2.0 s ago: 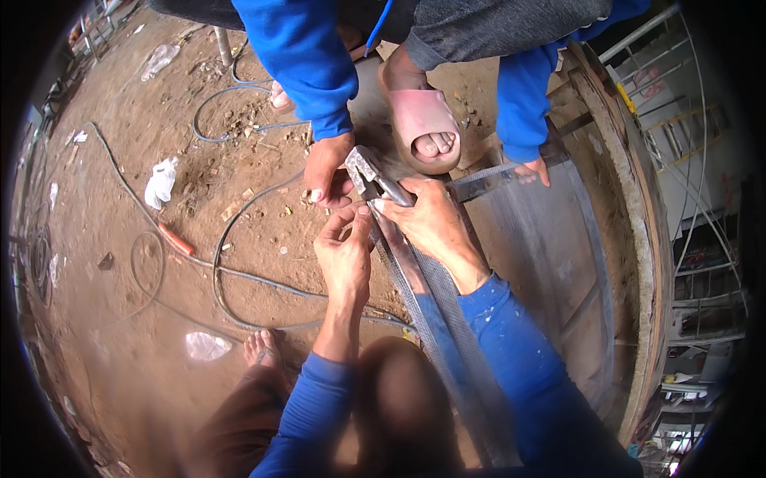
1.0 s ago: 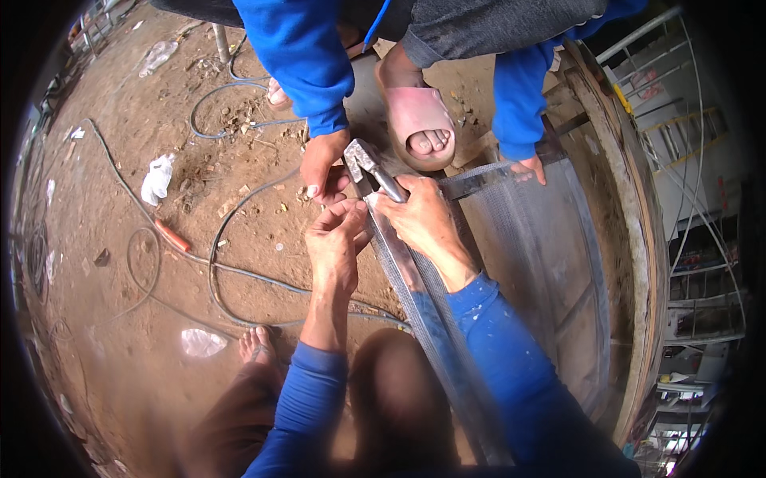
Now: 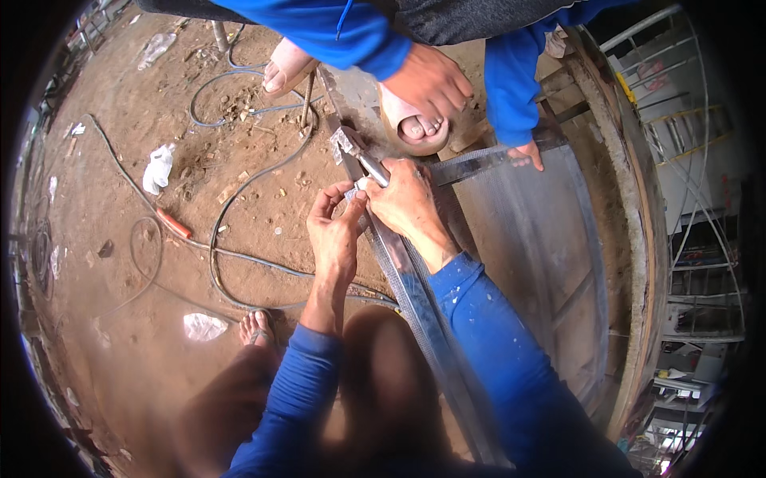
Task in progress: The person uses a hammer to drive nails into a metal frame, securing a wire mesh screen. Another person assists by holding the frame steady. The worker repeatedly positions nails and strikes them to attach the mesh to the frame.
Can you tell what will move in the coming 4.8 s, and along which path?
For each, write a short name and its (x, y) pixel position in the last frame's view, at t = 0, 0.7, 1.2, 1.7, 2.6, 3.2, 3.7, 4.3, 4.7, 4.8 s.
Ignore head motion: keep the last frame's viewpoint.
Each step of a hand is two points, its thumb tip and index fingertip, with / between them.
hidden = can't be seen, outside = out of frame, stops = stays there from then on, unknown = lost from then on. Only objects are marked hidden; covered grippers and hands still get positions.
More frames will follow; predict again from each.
steel claw hammer: (378, 173) (392, 168) (424, 192) (418, 195) (403, 196) (403, 194) (421, 202) (417, 238) (413, 233) (414, 231)
left hand: (356, 193)/(349, 185) (359, 193)/(349, 182) (365, 190)/(354, 184) (360, 187)/(356, 186) (363, 188)/(359, 186) (356, 185)/(359, 184) (358, 184)/(360, 184) (360, 184)/(361, 184) (362, 186)/(362, 187) (364, 188)/(365, 189)
right hand: (365, 183)/(378, 177) (375, 178)/(384, 181) (402, 198)/(411, 211) (401, 200)/(423, 219) (389, 192)/(413, 202) (386, 199)/(410, 207) (394, 210)/(418, 218) (403, 239)/(424, 248) stops

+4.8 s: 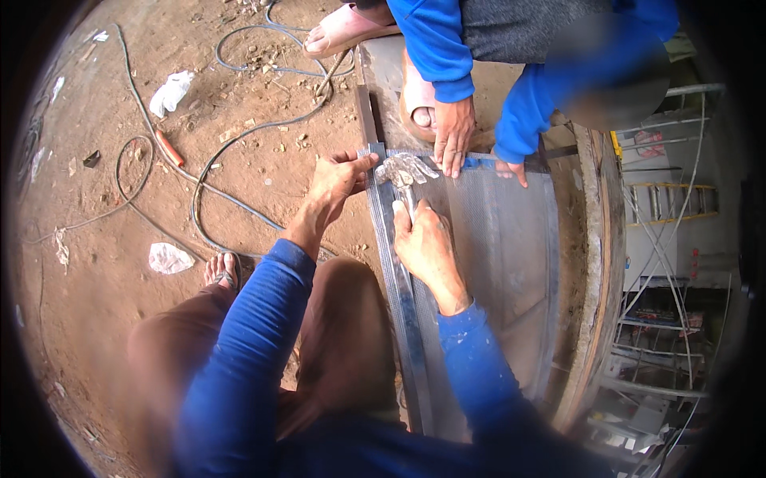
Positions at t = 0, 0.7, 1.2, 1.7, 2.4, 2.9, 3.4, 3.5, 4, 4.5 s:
steel claw hammer: (409, 201) (432, 171) (410, 153) (406, 162) (459, 239) (457, 249) (449, 205) (434, 176) (418, 152) (421, 152)
left hand: (374, 156)/(372, 158) (379, 158)/(369, 172) (380, 159)/(363, 173) (379, 156)/(361, 172) (372, 155)/(359, 171) (375, 148)/(363, 162) (372, 151)/(346, 143) (375, 157)/(362, 146) (377, 167)/(372, 155) (381, 180)/(375, 157)
right hand: (397, 203)/(410, 219) (414, 172)/(426, 191) (396, 155)/(411, 172) (391, 154)/(408, 172) (445, 244)/(447, 245) (444, 255)/(442, 252) (428, 208)/(433, 212) (418, 183)/(428, 180) (402, 163)/(412, 167) (406, 159)/(415, 159)

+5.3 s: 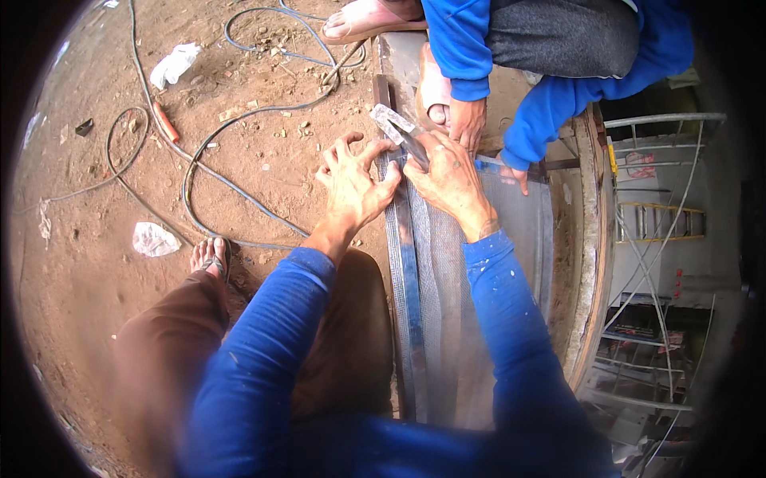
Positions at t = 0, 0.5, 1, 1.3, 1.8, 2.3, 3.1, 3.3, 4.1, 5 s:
steel claw hammer: (413, 147) (406, 147) (402, 144) (403, 144) (400, 144) (397, 143) (414, 141) (439, 138) (417, 146) (413, 152)
left hand: (397, 174)/(388, 149) (396, 174)/(388, 150) (397, 174)/(388, 150) (397, 174)/(388, 150) (396, 172)/(384, 146) (396, 167)/(381, 148) (395, 163)/(388, 142) (394, 162)/(388, 143) (398, 164)/(384, 128) (396, 164)/(392, 145)
right hand: (412, 159)/(420, 146) (409, 159)/(415, 146) (407, 158)/(414, 147) (409, 159)/(416, 149) (405, 158)/(411, 145) (403, 159)/(408, 143) (412, 152)/(417, 143) (419, 143)/(429, 128) (408, 146)/(418, 141) (407, 149)/(415, 145)

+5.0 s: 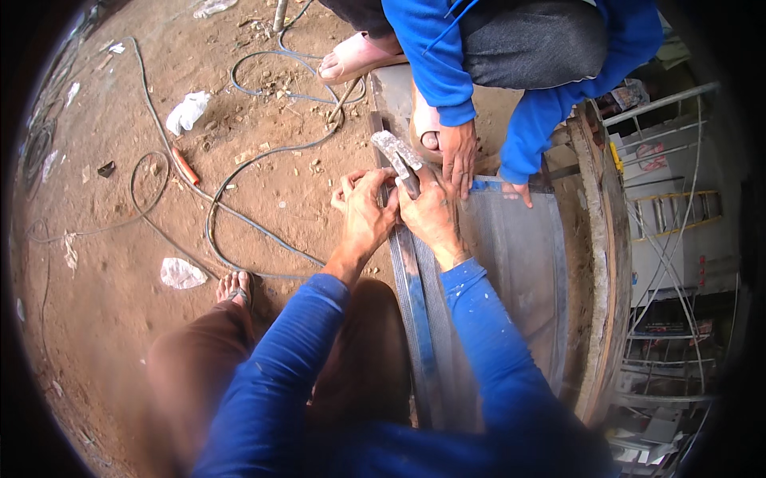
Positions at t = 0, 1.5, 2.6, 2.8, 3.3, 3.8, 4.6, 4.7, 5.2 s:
steel claw hammer: (409, 182) (461, 267) (465, 267) (471, 266) (492, 287) (498, 369) (621, 344) stops
left hand: (397, 193)/(391, 176) (394, 187)/(385, 181) (394, 185)/(383, 182) (395, 185)/(384, 180) (396, 186)/(385, 181) (385, 182)/(372, 180) (385, 182)/(374, 178) (388, 184)/(378, 180) (401, 189)/(392, 185)
right hand: (403, 179)/(410, 174) (396, 277)/(431, 267) (393, 275)/(427, 265) (408, 267)/(433, 262) (463, 291)/(478, 274) (419, 382)/(436, 358) (593, 290)/(601, 277) (531, 239)/(529, 220) (471, 182)/(473, 181)

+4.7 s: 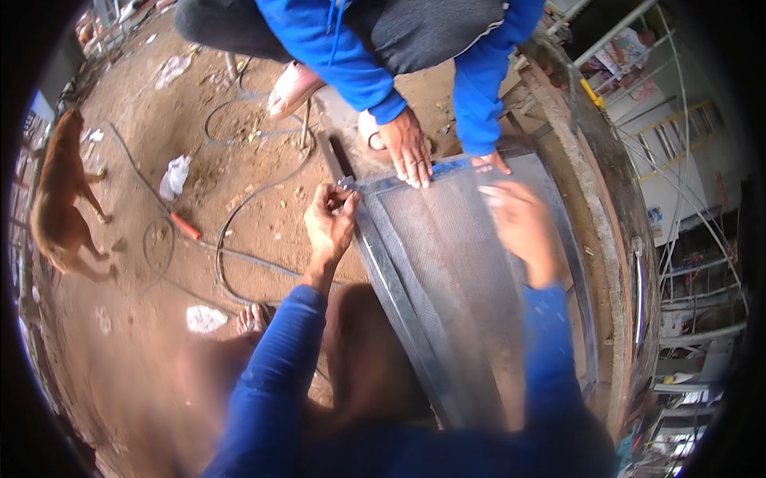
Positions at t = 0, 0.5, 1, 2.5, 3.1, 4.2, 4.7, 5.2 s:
left hand: (356, 195)/(346, 194) (370, 195)/(360, 194) (375, 195)/(364, 193) (378, 193)/(359, 177) (378, 192)/(358, 180) (379, 190)/(358, 181) (376, 192)/(359, 182) (369, 195)/(351, 179)
right hand: (517, 200)/(509, 181) (449, 161)/(452, 159) (451, 155)/(456, 154) (383, 179)/(387, 181) (376, 180)/(378, 176) (378, 179)/(380, 178) (374, 180)/(376, 180) (371, 184)/(377, 171)

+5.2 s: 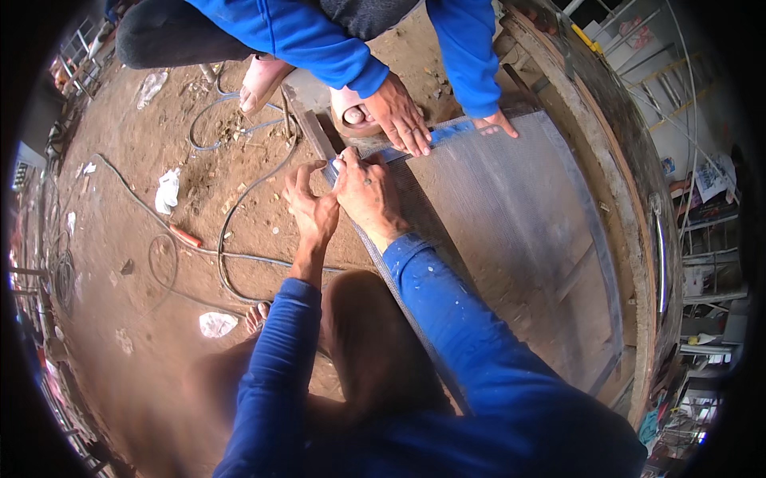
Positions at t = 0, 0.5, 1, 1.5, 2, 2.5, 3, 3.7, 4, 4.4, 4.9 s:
left hand: (342, 179)/(322, 165) (342, 179)/(326, 166) (344, 178)/(326, 161) (351, 190)/(337, 169) (353, 188)/(339, 165) (355, 188)/(339, 165) (351, 187)/(336, 160) (350, 181)/(332, 141) (352, 179)/(336, 153) (352, 175)/(337, 157) (352, 177)/(340, 165)
right hand: (341, 167)/(346, 152) (342, 163)/(348, 163) (343, 163)/(347, 160) (350, 156)/(352, 158) stops

